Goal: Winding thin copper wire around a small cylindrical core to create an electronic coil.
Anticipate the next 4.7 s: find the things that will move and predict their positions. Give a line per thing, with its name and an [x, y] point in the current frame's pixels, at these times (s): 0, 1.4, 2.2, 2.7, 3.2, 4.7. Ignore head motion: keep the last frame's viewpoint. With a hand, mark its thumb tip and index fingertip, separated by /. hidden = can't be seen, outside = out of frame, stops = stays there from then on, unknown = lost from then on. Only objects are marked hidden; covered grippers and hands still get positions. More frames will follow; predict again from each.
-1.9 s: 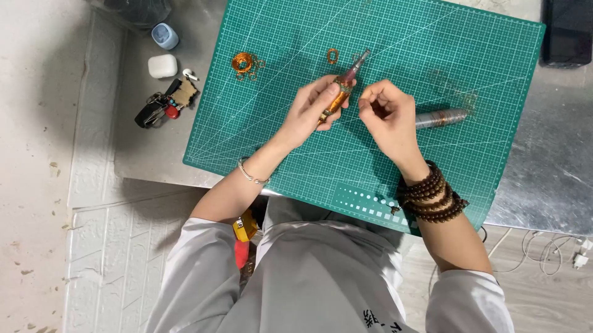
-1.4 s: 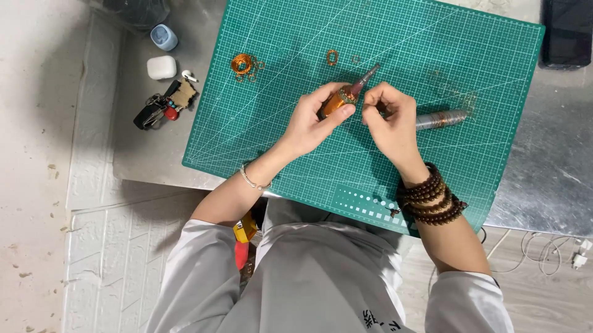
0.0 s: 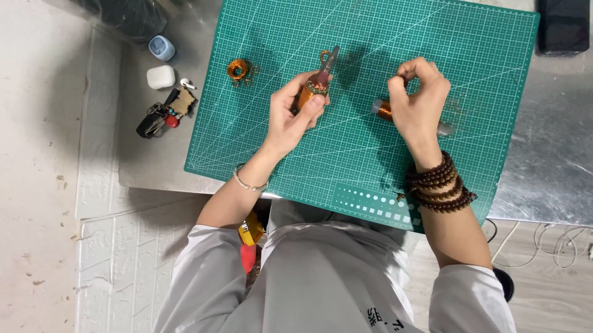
copper-wound core with pointed tip: [317, 87] [286, 75] [275, 65] [327, 83] [330, 86] [335, 93]
gray spool of copper wire: [414, 118] [425, 108] [440, 104] stops
left hand: [321, 97]/[330, 78] [286, 83]/[303, 66] [281, 70]/[292, 59] [333, 95]/[339, 86] [334, 95]/[344, 90] [324, 92]/[346, 77]
right hand: [400, 77]/[395, 82] [446, 58]/[443, 67] [443, 68]/[467, 27] [340, 99]/[342, 73] [341, 99]/[339, 100] [338, 100]/[339, 100]

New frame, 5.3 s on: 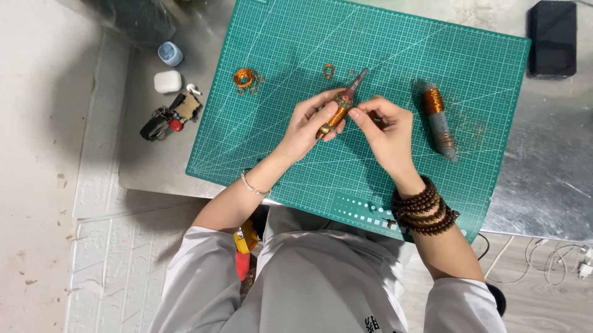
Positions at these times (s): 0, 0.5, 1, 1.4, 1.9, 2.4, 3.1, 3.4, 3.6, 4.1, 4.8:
copper-wound core with pointed tip: [341, 105] [348, 108] [342, 106] [346, 108] [355, 101] [347, 99] [346, 102] [347, 101] [347, 101] [349, 104] [343, 102]
left hand: [334, 107]/[349, 93] [346, 110]/[356, 97] [341, 106]/[353, 101] [345, 106]/[357, 101] [350, 97]/[364, 93] [341, 95]/[360, 92] [342, 102]/[359, 95] [338, 95]/[357, 92] [342, 101]/[357, 94] [339, 98]/[355, 96] [335, 97]/[342, 111]

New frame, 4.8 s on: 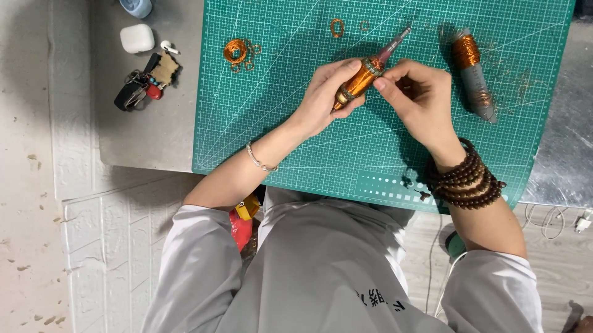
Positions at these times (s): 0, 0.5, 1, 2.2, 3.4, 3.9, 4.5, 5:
left hand: [358, 67]/[367, 82] [362, 64]/[374, 53] [352, 55]/[376, 64] [368, 73]/[376, 62] [362, 67]/[373, 62] [370, 77]/[374, 67] [367, 75]/[375, 61] [363, 71]/[377, 66]

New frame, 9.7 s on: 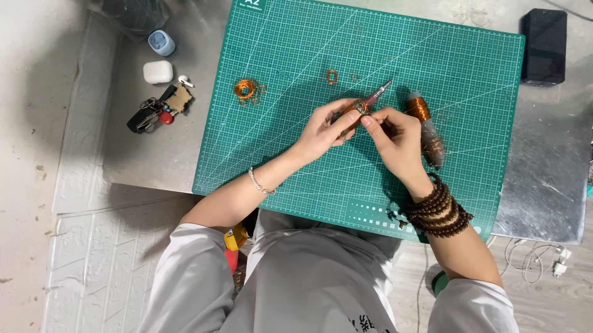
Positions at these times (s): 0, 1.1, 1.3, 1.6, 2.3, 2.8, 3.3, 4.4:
left hand: [358, 114]/[369, 104] [355, 112]/[363, 101] [354, 112]/[362, 103] [355, 112]/[363, 101] [348, 107]/[363, 98] [356, 112]/[365, 101] [346, 105]/[363, 102] [352, 108]/[367, 102]

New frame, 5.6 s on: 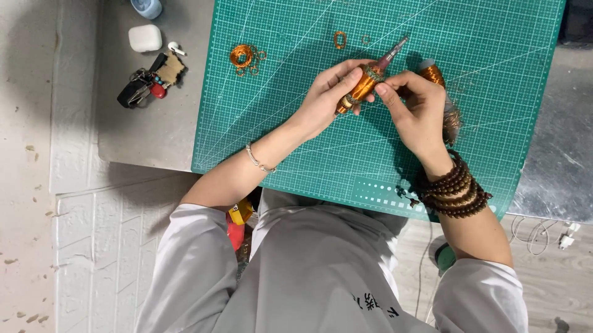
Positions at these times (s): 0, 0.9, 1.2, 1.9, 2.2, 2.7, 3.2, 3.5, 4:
left hand: [361, 75]/[377, 67] [358, 74]/[365, 77] [359, 72]/[375, 83] [361, 77]/[378, 64] [362, 78]/[376, 64] [358, 75]/[373, 62] [364, 82]/[370, 59] [358, 81]/[363, 58] [358, 83]/[365, 58]
right hand: [377, 85]/[377, 88] [378, 87]/[376, 90] [377, 87]/[374, 92] [378, 85]/[377, 88] [380, 85]/[378, 89] [382, 84]/[380, 89] [385, 82]/[384, 87] [385, 85]/[383, 89] [395, 85]/[392, 90]

